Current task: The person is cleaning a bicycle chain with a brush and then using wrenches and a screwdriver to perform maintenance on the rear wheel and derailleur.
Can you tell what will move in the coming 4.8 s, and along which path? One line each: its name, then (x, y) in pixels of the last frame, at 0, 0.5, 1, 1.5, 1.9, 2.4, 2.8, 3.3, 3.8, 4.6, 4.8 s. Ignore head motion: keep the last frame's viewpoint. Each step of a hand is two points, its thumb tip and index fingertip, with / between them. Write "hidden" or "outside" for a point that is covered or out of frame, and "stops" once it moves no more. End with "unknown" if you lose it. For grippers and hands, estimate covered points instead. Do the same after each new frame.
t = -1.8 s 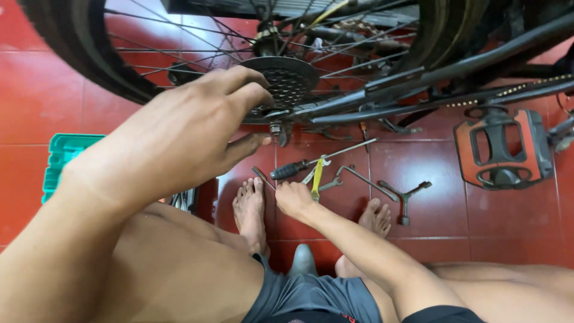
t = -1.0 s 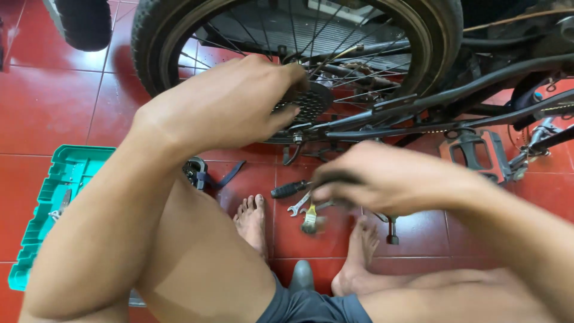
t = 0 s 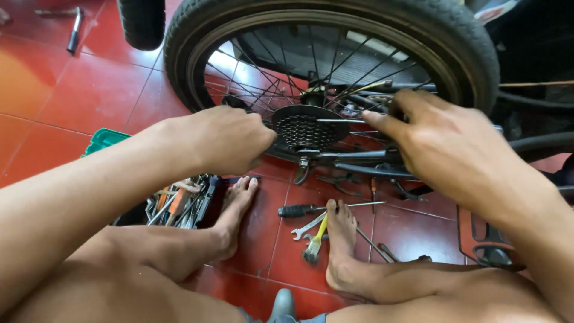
long thin metal screwdriver: (359, 121) (352, 130) (352, 131) stops
bicycle sprocket cassette: (307, 128) (307, 130) (307, 131) (314, 132) (315, 135) (320, 137) (311, 136) (311, 136) (308, 134) (310, 135) (314, 135)
left hand: (251, 154)/(244, 147) (277, 145)/(281, 127) (268, 156)/(280, 137) (280, 159)/(305, 133) (292, 169)/(320, 140) (301, 170)/(316, 153) (263, 165)/(257, 157) (250, 162)/(239, 158) (268, 153)/(288, 131) (245, 176)/(242, 162) (287, 169)/(304, 149)
right hand: (402, 138)/(375, 112) (390, 148)/(363, 123) (391, 152)/(363, 125) (391, 150)/(363, 125) (385, 152)/(363, 128) (385, 153)/(361, 129) (381, 154)/(363, 134) stops

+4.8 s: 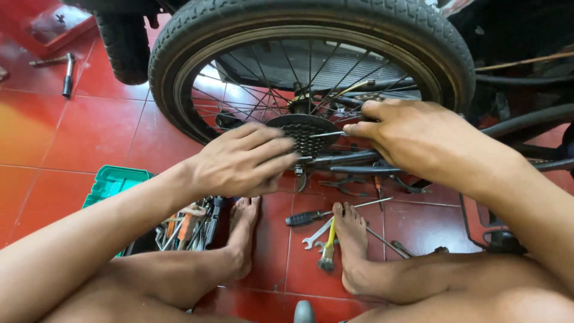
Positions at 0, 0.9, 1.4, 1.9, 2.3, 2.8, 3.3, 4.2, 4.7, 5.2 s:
long thin metal screwdriver: (340, 133) (339, 133) (341, 133) (342, 132) (342, 132) (342, 132) (342, 132) (389, 75) (354, 126) (351, 123)
bicycle sprocket cassette: (301, 137) (298, 136) (300, 138) (302, 136) (307, 138) (308, 138) (301, 137) (313, 136) (308, 136) (300, 140)
left hand: (280, 173)/(294, 152) (254, 166)/(263, 149) (265, 158)/(281, 131) (269, 162)/(288, 135) (275, 166)/(303, 136) (284, 173)/(309, 145) (251, 193)/(245, 180) (291, 163)/(310, 133) (282, 150)/(297, 130) (271, 145)/(287, 121)
right hand: (370, 145)/(351, 127) (372, 143)/(350, 127) (372, 143)/(352, 127) (373, 142)/(353, 126) (370, 142)/(354, 128) (372, 143)/(353, 127) (372, 142)/(357, 127) (414, 96)/(399, 74) (387, 131)/(367, 116) (384, 135)/(364, 115)

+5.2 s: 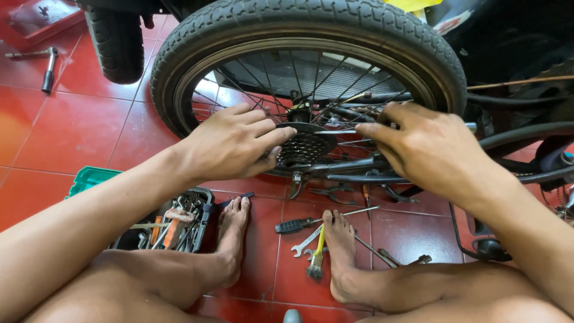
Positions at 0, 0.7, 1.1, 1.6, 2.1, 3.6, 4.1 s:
long thin metal screwdriver: (352, 131) (338, 136) (345, 131) (351, 133) (345, 129) (350, 135) (350, 136)
left hand: (274, 149)/(290, 126) (274, 156)/(296, 127) (270, 147)/(280, 132) (273, 149)/(296, 131) (274, 149)/(292, 127) (273, 146)/(268, 137) (278, 155)/(299, 132)
right hand: (382, 143)/(364, 124) (366, 150)/(348, 128) (373, 147)/(357, 125) (378, 144)/(363, 126) (371, 138)/(356, 121) (375, 143)/(363, 128) (375, 145)/(363, 128)

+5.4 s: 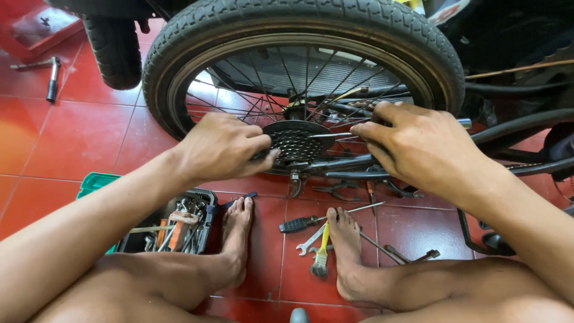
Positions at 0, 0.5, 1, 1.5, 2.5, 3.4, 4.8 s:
left hand: (275, 147)/(251, 149) (272, 158)/(273, 139) (273, 157)/(291, 135) (268, 155)/(276, 136) (275, 162)/(243, 158) (276, 155)/(255, 149) (287, 184)/(271, 176)

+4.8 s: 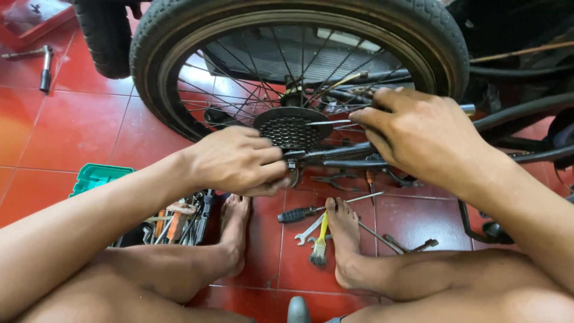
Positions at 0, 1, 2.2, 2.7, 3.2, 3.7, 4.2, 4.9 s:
left hand: (286, 176)/(270, 168) (273, 162)/(299, 139) (256, 152)/(267, 129) (274, 144)/(293, 122) (275, 156)/(286, 146) (267, 141)/(252, 140) (260, 137)/(257, 126) (269, 137)/(284, 116)

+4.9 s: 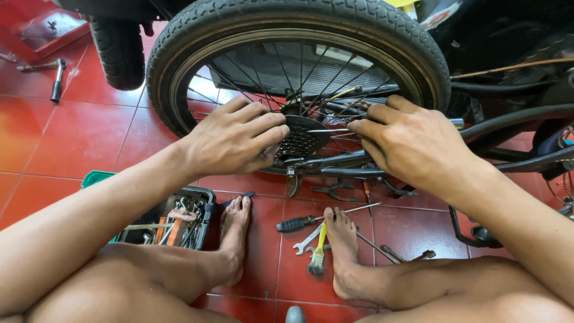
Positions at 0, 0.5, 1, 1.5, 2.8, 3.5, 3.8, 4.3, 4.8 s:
left hand: (271, 145)/(285, 126) (268, 145)/(295, 119) (266, 140)/(269, 124) (272, 141)/(241, 140) (275, 145)/(272, 127) (277, 146)/(281, 120) (272, 138)/(248, 133) (274, 146)/(285, 122) (282, 146)/(282, 117)

